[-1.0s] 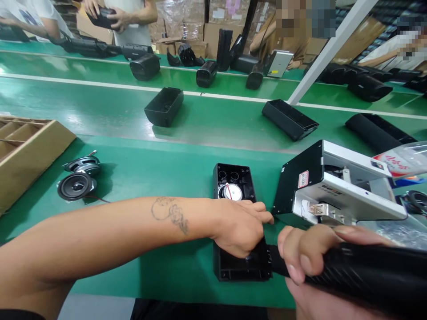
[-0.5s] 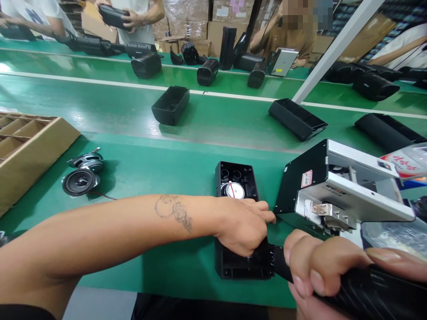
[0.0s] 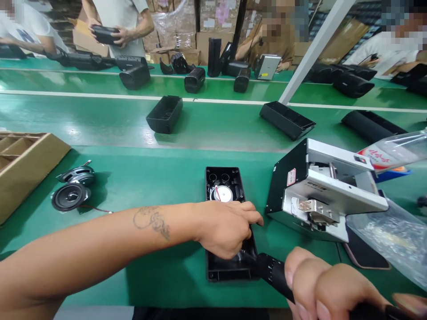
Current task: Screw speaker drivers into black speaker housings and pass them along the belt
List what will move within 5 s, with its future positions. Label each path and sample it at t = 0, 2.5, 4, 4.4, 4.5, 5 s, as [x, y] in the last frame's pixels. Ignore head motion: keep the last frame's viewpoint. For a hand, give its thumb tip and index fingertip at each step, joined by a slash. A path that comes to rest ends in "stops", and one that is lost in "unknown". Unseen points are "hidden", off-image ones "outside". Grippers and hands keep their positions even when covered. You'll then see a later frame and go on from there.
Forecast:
black electric screwdriver: [320, 298] hidden outside outside [406, 267] [299, 275]
black speaker housing: [230, 224] [228, 203] [230, 224] stops
black speaker housing: hidden [241, 102] [96, 204] stops
left hand: [238, 242]/[236, 245] [224, 130]/[222, 133] [230, 220]/[234, 226] stops

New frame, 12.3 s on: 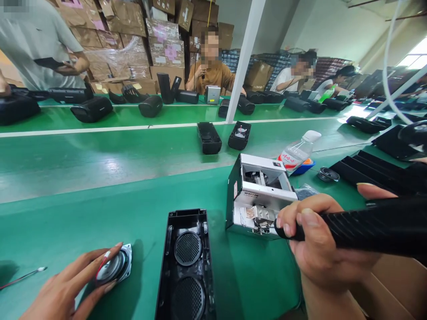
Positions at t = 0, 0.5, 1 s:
black electric screwdriver: [354, 227] [306, 225] [242, 202]
small speaker driver: hidden [145, 269] [188, 250]
right hand: [300, 207]/[354, 188] [270, 215]/[289, 200] [217, 192]/[252, 158]

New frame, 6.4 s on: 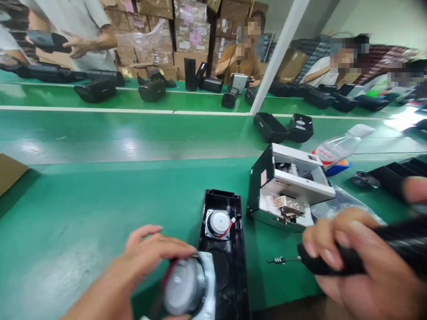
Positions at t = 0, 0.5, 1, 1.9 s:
black electric screwdriver: [367, 251] [307, 259] [293, 242] hidden
large speaker driver: [188, 286] [222, 269] [219, 268] [221, 273]
left hand: [180, 308]/[195, 265] [224, 284]/[230, 256] [221, 267]/[226, 254] [221, 269]/[228, 264]
right hand: [343, 229]/[354, 235] [310, 245]/[311, 273] [271, 227]/[272, 252] unknown

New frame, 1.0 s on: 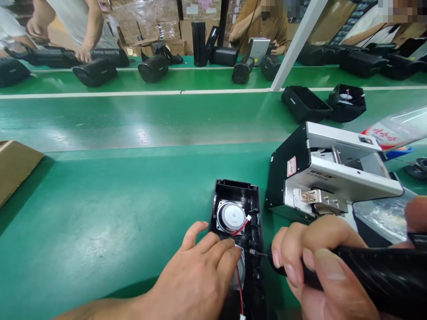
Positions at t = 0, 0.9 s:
left hand: [235, 267]/[241, 252] [235, 268]/[243, 263]

